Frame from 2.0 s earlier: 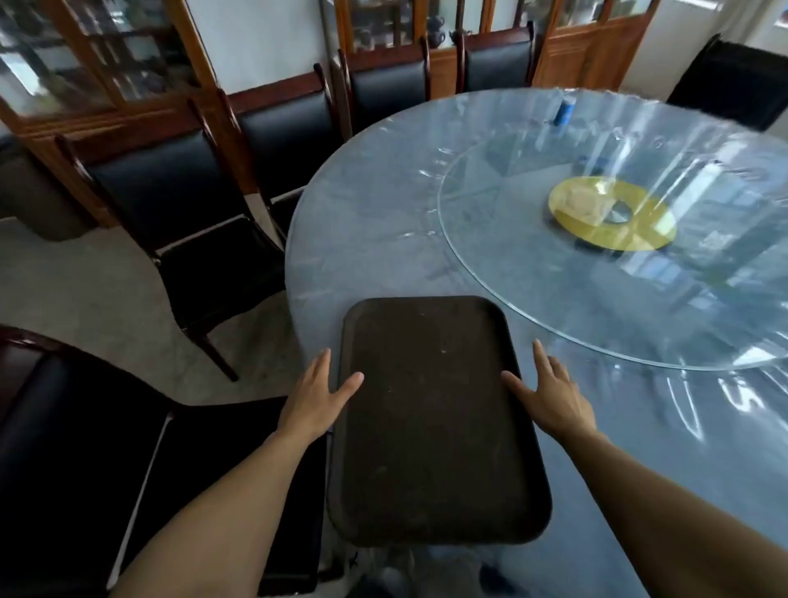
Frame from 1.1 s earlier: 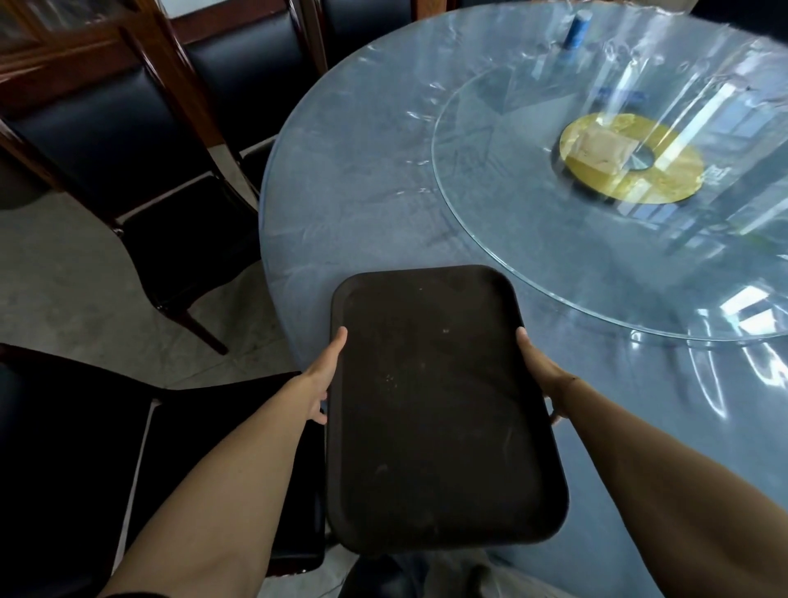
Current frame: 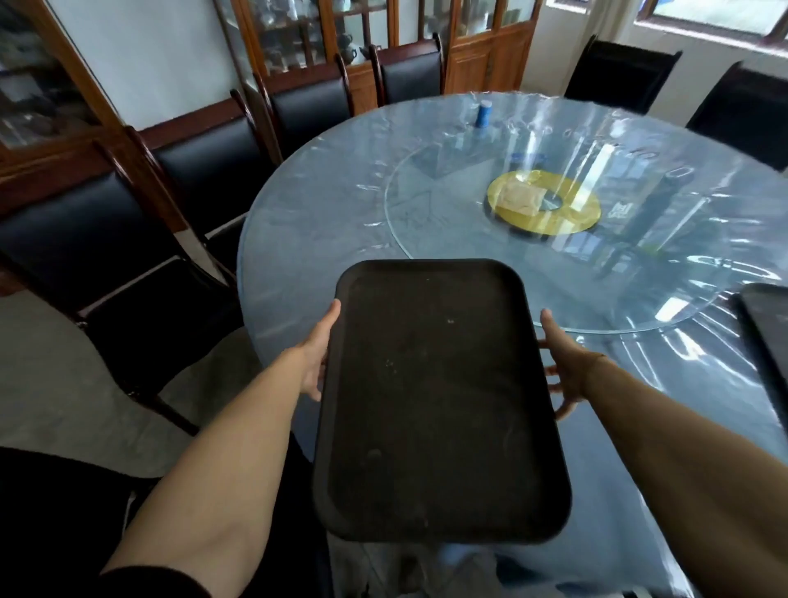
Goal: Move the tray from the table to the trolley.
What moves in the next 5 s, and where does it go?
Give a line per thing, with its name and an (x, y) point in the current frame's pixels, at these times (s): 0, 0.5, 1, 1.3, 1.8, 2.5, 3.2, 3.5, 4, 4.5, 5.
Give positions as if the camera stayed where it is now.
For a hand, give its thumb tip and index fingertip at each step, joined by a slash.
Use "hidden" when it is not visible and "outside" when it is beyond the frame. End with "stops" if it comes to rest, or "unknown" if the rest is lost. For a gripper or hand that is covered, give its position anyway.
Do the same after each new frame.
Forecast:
dark brown tray: (437, 390) (524, 406) (755, 555) outside outside hidden hidden hidden hidden hidden hidden
left hand: (341, 297)/(352, 352) (451, 290)/(440, 342) (690, 369)/(629, 406) outside outside unknown
right hand: (540, 308)/(523, 351) (701, 344)/(649, 386) outside outside unknown

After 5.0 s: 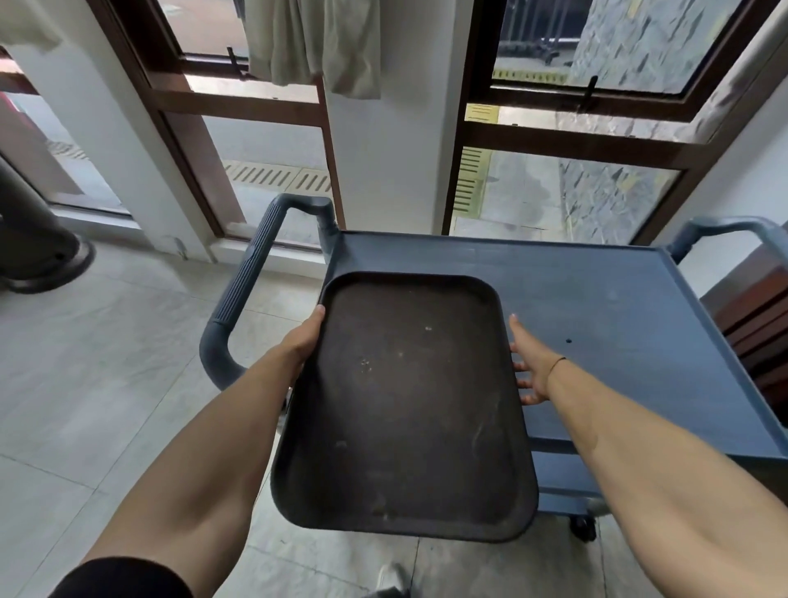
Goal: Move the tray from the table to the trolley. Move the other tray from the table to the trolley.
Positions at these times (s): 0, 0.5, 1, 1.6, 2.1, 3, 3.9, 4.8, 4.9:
left hand: (322, 304)/(331, 334) (318, 306)/(321, 331) (318, 307)/(320, 332) (321, 332)/(296, 326) (257, 435)/(209, 422) unknown
right hand: (509, 312)/(492, 359) (497, 314)/(482, 355) (491, 319)/(479, 355) (441, 309)/(451, 296) (388, 344)/(384, 309) outside unknown

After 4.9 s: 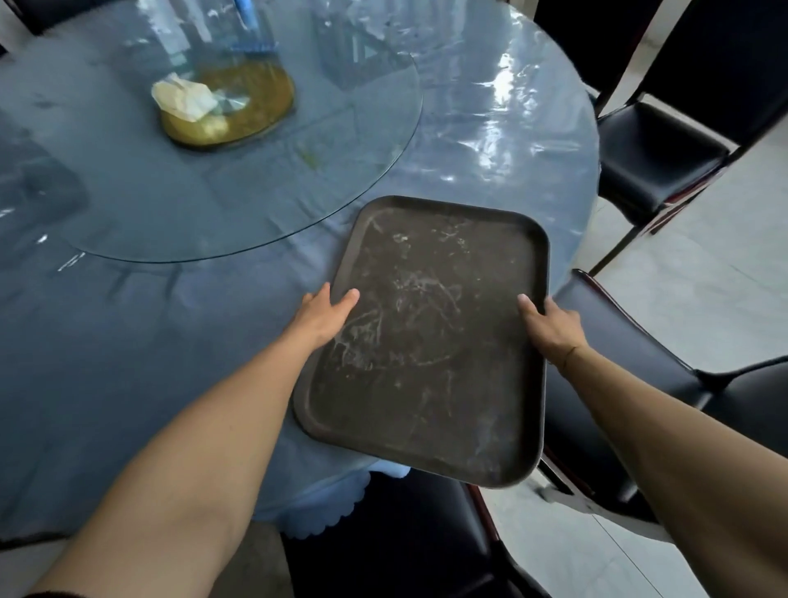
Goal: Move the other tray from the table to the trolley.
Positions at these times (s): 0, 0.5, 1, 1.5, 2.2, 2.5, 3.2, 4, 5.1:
brown tray with white stains: (432, 333) (433, 332) (433, 336) (399, 369) outside outside hidden hidden hidden
left hand: (356, 291)/(323, 284) (362, 263)/(321, 276) (329, 236)/(314, 281) (198, 219)/(237, 312) outside/(80, 454) (79, 470)/(197, 530) unknown
right hand: (522, 294)/(543, 302) (538, 273)/(530, 305) (560, 251)/(537, 309) (630, 229)/(575, 303) unknown

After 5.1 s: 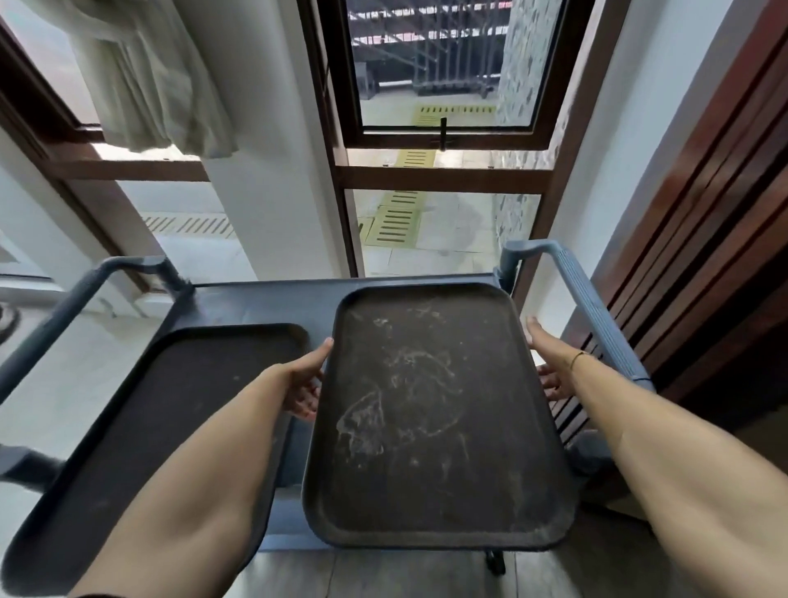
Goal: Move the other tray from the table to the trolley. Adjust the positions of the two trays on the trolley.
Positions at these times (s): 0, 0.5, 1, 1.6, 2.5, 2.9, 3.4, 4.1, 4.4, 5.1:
dark brown tray: (154, 438) (154, 438) (154, 438) (154, 438) (154, 438) (154, 438) (155, 458) (181, 412) (194, 380) (214, 363)
left hand: (336, 338)/(331, 392) (344, 351)/(341, 406) (346, 360)/(344, 407) (279, 386)/(271, 396) (88, 527)/(80, 499) (97, 569)/(122, 499) outside/(123, 509) (128, 531)/(149, 461) (146, 487)/(166, 427) (171, 461)/(184, 411)
right hand: (526, 309)/(512, 359) (516, 333)/(510, 372) (519, 341)/(522, 371) (433, 350)/(446, 345) (219, 434)/(246, 406) (156, 539)/(199, 481) outside/(158, 514) (145, 532)/(173, 469) (162, 487)/(187, 434) (189, 461)/(206, 417)

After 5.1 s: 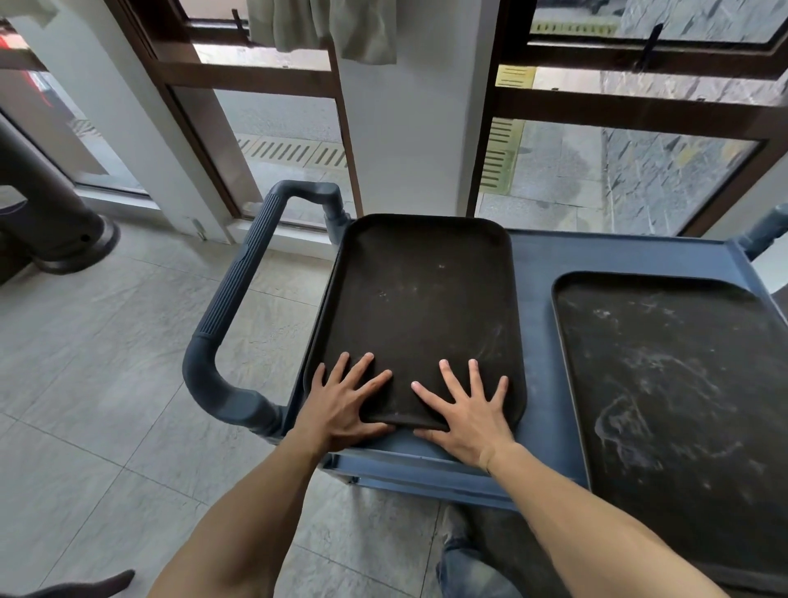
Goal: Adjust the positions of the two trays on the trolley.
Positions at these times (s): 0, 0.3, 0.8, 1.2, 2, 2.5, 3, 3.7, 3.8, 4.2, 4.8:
dark brown tray: (419, 318) (419, 318) (417, 321) (414, 335) stops
brown tray with white stains: (683, 413) (683, 413) (683, 413) (683, 413) (683, 413) (683, 413) (683, 413) (689, 411) (684, 405) (679, 369) (664, 341)
left hand: (389, 423)/(387, 367) (386, 432)/(385, 372) (364, 463)/(380, 393) (359, 452)/(376, 411) (369, 486)/(364, 417) (495, 493)/(476, 408) (711, 546)/(663, 444) (723, 596)/(696, 485) (721, 585)/(690, 477) (701, 518)/(672, 425) (677, 472)/(652, 392)
right hand: (414, 428)/(417, 378) (408, 460)/(418, 392) (434, 468)/(409, 406) (433, 461)/(406, 422) (429, 492)/(431, 431) (554, 505)/(552, 431) outside/(759, 472) outside/(768, 507) outside/(763, 500) (776, 527)/(743, 447) (739, 477)/(717, 408)

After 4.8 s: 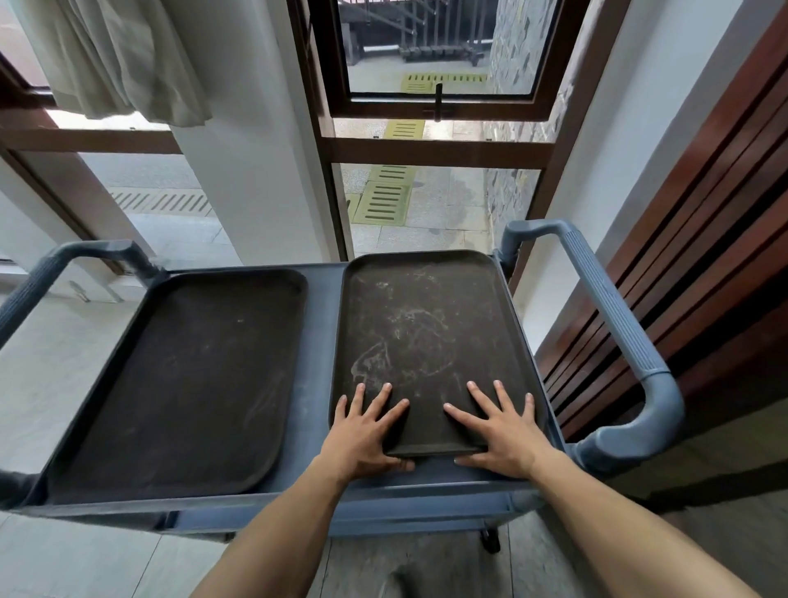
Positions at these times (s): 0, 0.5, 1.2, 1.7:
brown tray with white stains: (433, 348) (432, 346) (433, 355) (436, 367)
left hand: (412, 465)/(404, 396) (418, 466)/(406, 401) (394, 498)/(415, 445) (394, 511)/(413, 458)
right hand: (455, 459)/(448, 401) (458, 481)/(453, 412) (478, 493)/(456, 443) (480, 517)/(467, 459)

